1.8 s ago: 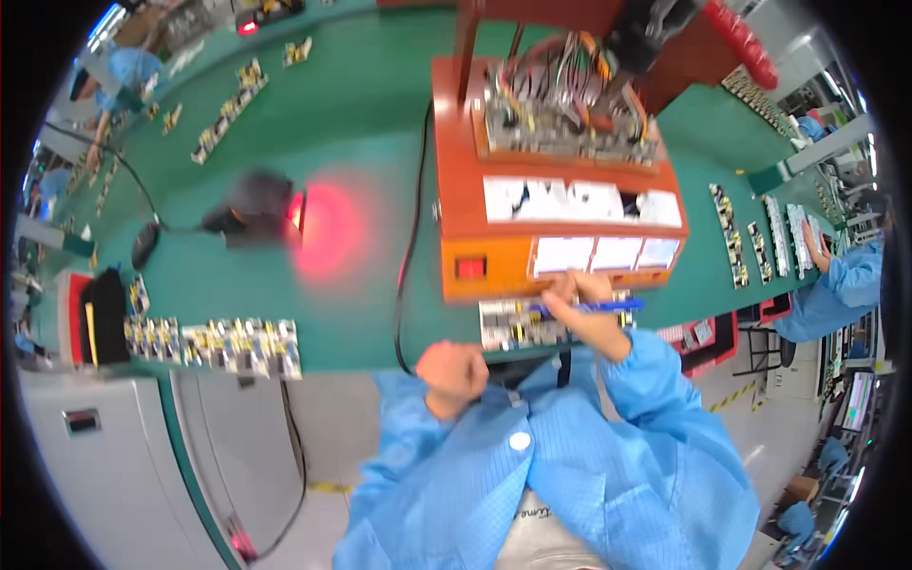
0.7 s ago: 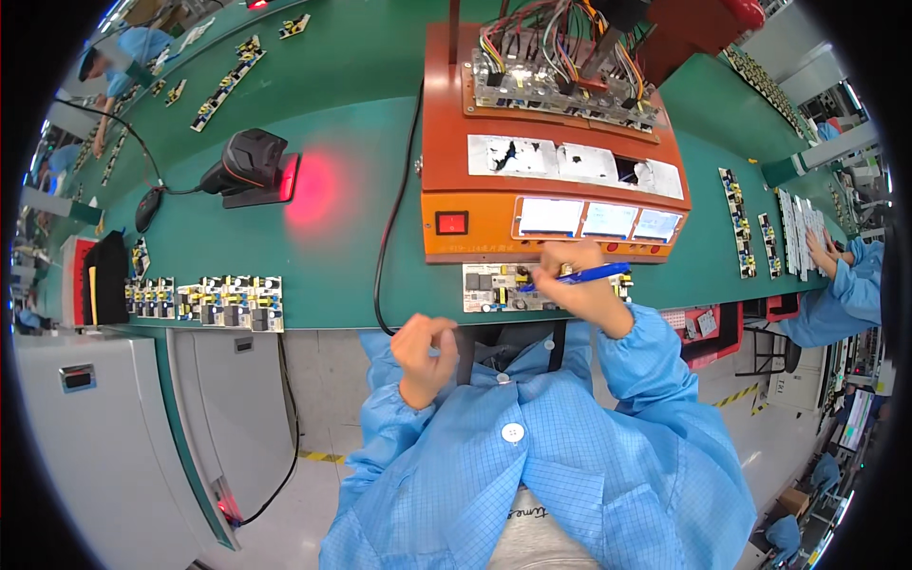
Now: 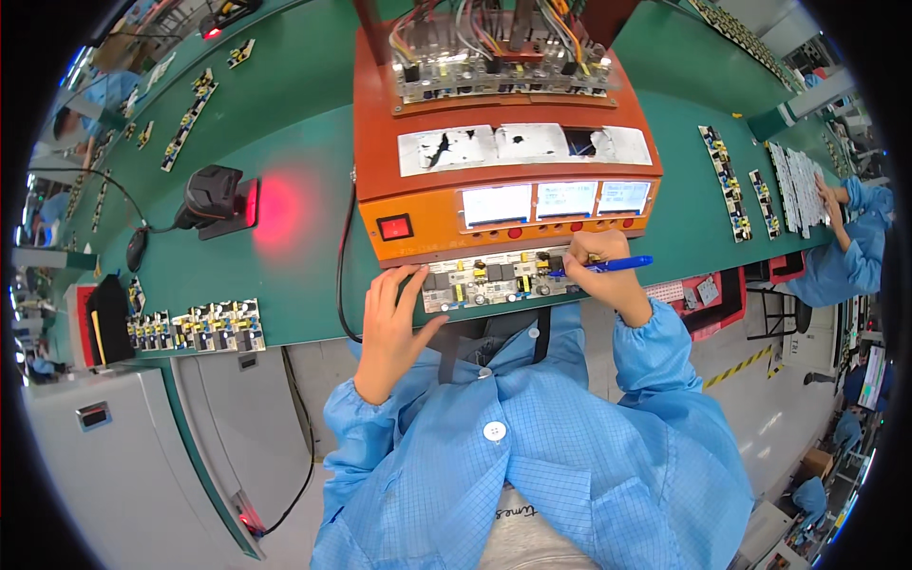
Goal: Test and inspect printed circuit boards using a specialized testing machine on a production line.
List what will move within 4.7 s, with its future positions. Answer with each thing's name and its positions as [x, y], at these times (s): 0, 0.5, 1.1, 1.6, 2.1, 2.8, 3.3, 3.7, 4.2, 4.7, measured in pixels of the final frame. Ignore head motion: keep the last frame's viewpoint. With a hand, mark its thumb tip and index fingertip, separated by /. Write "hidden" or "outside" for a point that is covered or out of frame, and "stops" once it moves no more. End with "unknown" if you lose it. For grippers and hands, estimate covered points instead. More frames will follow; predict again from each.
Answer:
blue marker pen: [607, 265] [626, 276] [680, 288] [662, 285] [622, 282] [625, 292] [642, 292] [644, 289] [663, 287] [727, 204]
long circuit board strip: [507, 278] [509, 284] [310, 264] [273, 268] [274, 181] [269, 157] [264, 162] [274, 168] [352, 43] [313, 56]
left hand: [438, 319]/[426, 271] [432, 323]/[422, 281] [322, 358]/[288, 358] [297, 332]/[271, 344] [270, 262]/[254, 278] [270, 205]/[257, 215] [265, 216]/[270, 230] [269, 231]/[283, 239] [324, 82]/[315, 80] [289, 285]/[269, 260]
right hand: [563, 260]/[586, 268] [586, 265]/[606, 277] [670, 257]/[671, 279] [644, 252]/[647, 271] [603, 245]/[607, 261] [611, 252]/[615, 271] [635, 257]/[635, 276] [636, 257]/[630, 273] [666, 255]/[639, 251] [712, 191]/[732, 193]

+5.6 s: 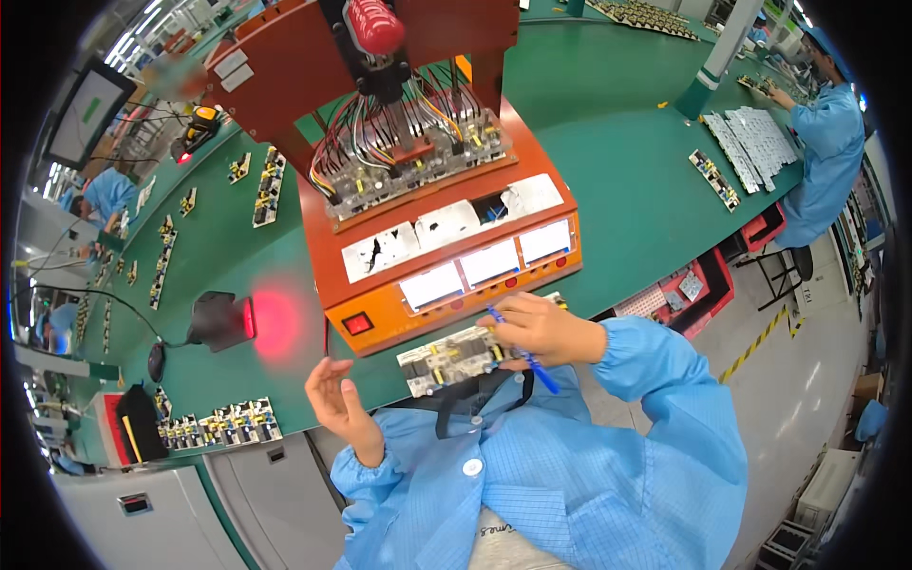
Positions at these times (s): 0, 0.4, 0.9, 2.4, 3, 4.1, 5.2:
blue marker pen: [527, 355] [513, 269] hidden [566, 159] [591, 337] [531, 173] [494, 303]
long circuit board strip: [477, 349] [477, 342] [477, 342] [477, 342] [477, 342] [415, 164] [423, 177]
medium circuit board strip: hidden hidden [388, 177] [379, 223] [395, 252] [395, 252] [386, 290]
small circuit board: hidden hidden [454, 156] [499, 141] [504, 206] stops
left hand: [344, 379]/[322, 358] [386, 368]/[374, 349] [382, 304]/[364, 282] [323, 245]/[317, 237] [388, 380]/[380, 371] [329, 242]/[313, 228] [367, 336]/[321, 347]
right hand: [509, 362]/[490, 325] [470, 280]/[497, 257] unknown

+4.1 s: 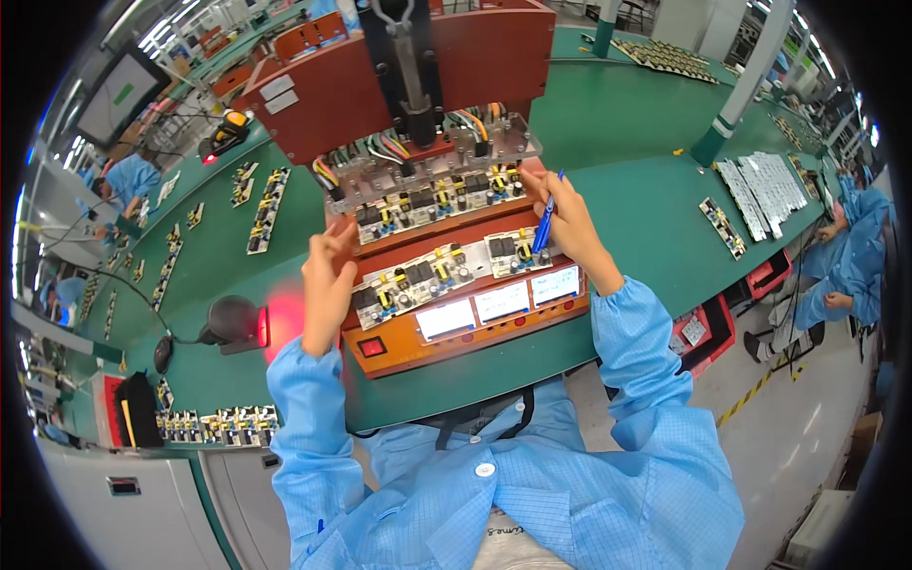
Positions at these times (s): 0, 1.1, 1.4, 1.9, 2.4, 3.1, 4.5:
blue marker pen: [547, 217] [505, 343] [442, 438] [474, 438] [500, 395] [580, 367] [622, 383]
medium circuit board strip: [413, 284] [403, 318] [406, 338] [405, 355] [406, 352] [283, 353] [290, 212]
left hand: [351, 267]/[337, 251] [379, 360]/[335, 365] [384, 382]/[339, 398] [387, 394]/[345, 420] [385, 399]/[338, 422] [301, 375]/[284, 401] [322, 232]/[316, 238]
right hand: [544, 196]/[555, 199] [521, 374]/[489, 290] [409, 419]/[414, 418] [434, 412]/[454, 421] [462, 367]/[480, 381] [559, 340]/[566, 354] [607, 354]/[611, 367]

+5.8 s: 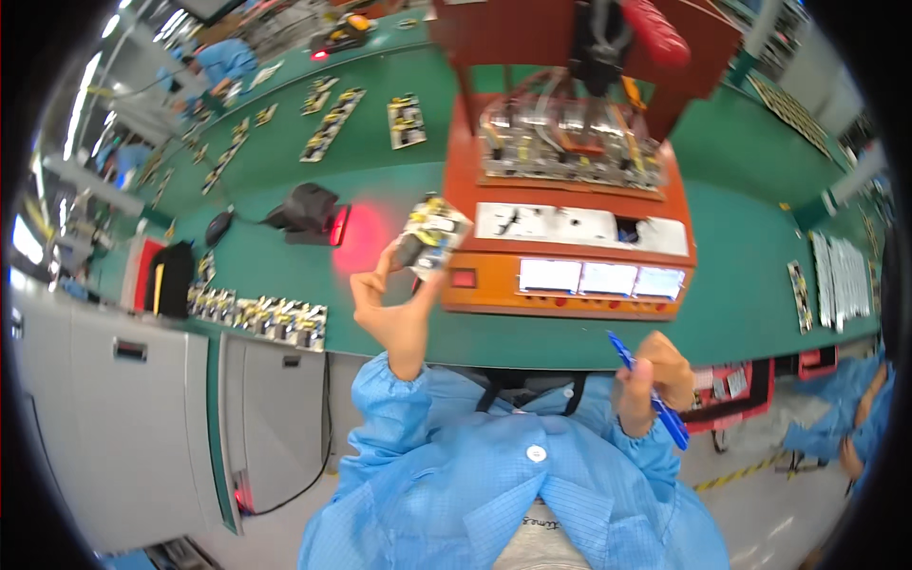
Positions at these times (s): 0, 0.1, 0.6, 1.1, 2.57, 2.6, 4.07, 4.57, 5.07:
blue marker pen: [650, 390] [646, 384] [638, 370] [645, 367] [693, 292] [695, 289] [660, 116] [691, 117] [691, 205]
small circuit board: [430, 237] [363, 242] [354, 245] [354, 241] hidden hidden [394, 126] stops
medium circuit board strip: [799, 296] [799, 296] [799, 296] [799, 296] [689, 242] [689, 240] [516, 339] stops
left hand: [437, 270]/[391, 288] [379, 265]/[349, 289] [371, 254]/[348, 280] [366, 252]/[344, 277] [386, 243]/[384, 226] [391, 252]/[387, 235] [483, 264]/[481, 241] [476, 265]/[478, 247] [452, 252]/[457, 243]
right hand: [635, 359]/[640, 370] [633, 353]/[640, 362] [627, 336]/[629, 351] [640, 334]/[639, 352] [689, 276]/[710, 272] [690, 274]/[713, 270] [620, 31]/[697, 48] outside unknown

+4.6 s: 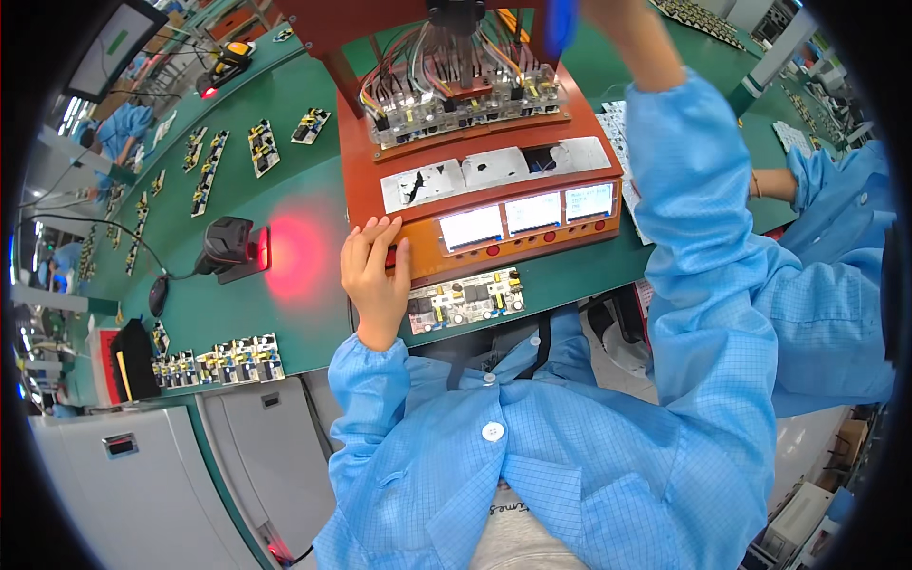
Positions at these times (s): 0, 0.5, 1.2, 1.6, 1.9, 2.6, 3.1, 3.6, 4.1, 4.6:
blue marker pen: [561, 20] [596, 112] [612, 183] [566, 339] [579, 356] [538, 202] [593, 144] [610, 153] [660, 175] [654, 234]
long circuit board strip: [470, 124] [470, 124] [469, 151] [472, 183] stops
medium circuit board strip: [465, 301] [465, 301] [465, 301] [470, 299] [483, 287] [422, 150] [502, 103] [490, 107] stops
small circuit board: [266, 358] [266, 358] [266, 358] [266, 358] [266, 358] [266, 358] [266, 358] [266, 358] [270, 357] [318, 194]
left hand: [400, 240]/[396, 222] [373, 234]/[375, 225] [387, 218]/[369, 209] [436, 343]/[420, 335] [451, 354]/[432, 354] [380, 216]/[358, 196] [475, 163]/[465, 153] [408, 253]/[399, 235] [293, 366]/[264, 376] [326, 226]/[293, 202]

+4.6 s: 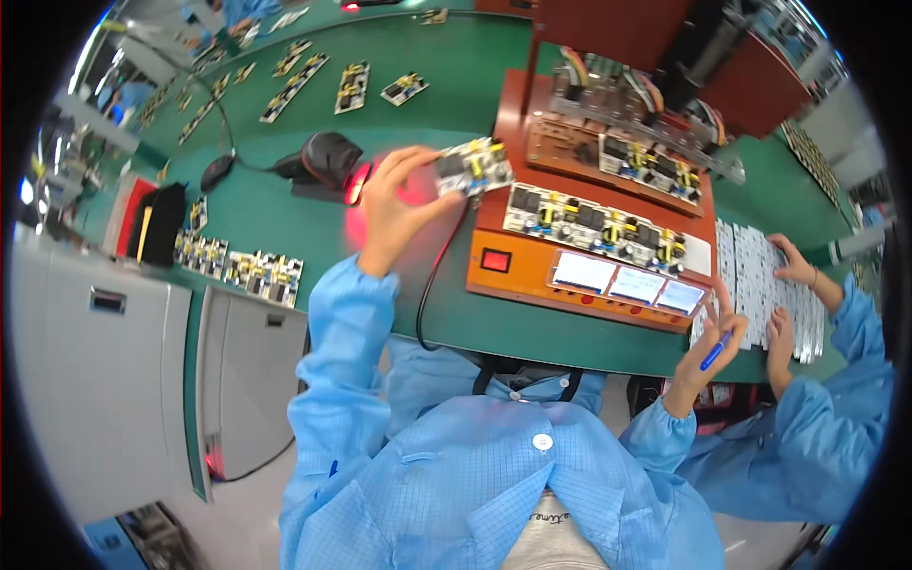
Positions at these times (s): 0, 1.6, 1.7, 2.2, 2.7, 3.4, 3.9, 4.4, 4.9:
blue marker pen: [717, 349] [798, 193] [810, 241] [609, 332] [510, 338] [577, 347] [616, 362] [705, 381] [680, 379]
long circuit board strip: [596, 231] [553, 338] [549, 339] [548, 336] [551, 326] [543, 333] [540, 341] [471, 327] [375, 242]
small circuit board: [473, 167] [578, 163] [578, 163] hidden hidden hidden hidden hidden hidden
left hand: [451, 196]/[430, 156] [476, 365]/[469, 315] [479, 357]/[477, 309] [470, 351]/[474, 302] [473, 342]/[474, 301] [468, 350]/[480, 300] [466, 350]/[481, 307] [388, 377]/[372, 344] [372, 307]/[324, 297]
right hand: [714, 315]/[722, 329] [799, 90]/[814, 109] [804, 121]/[825, 153] [561, 301]/[560, 293] [474, 335]/[492, 332] [536, 343]/[559, 344] [582, 353]/[603, 357] [701, 350]/[699, 362] [671, 348]/[670, 361]

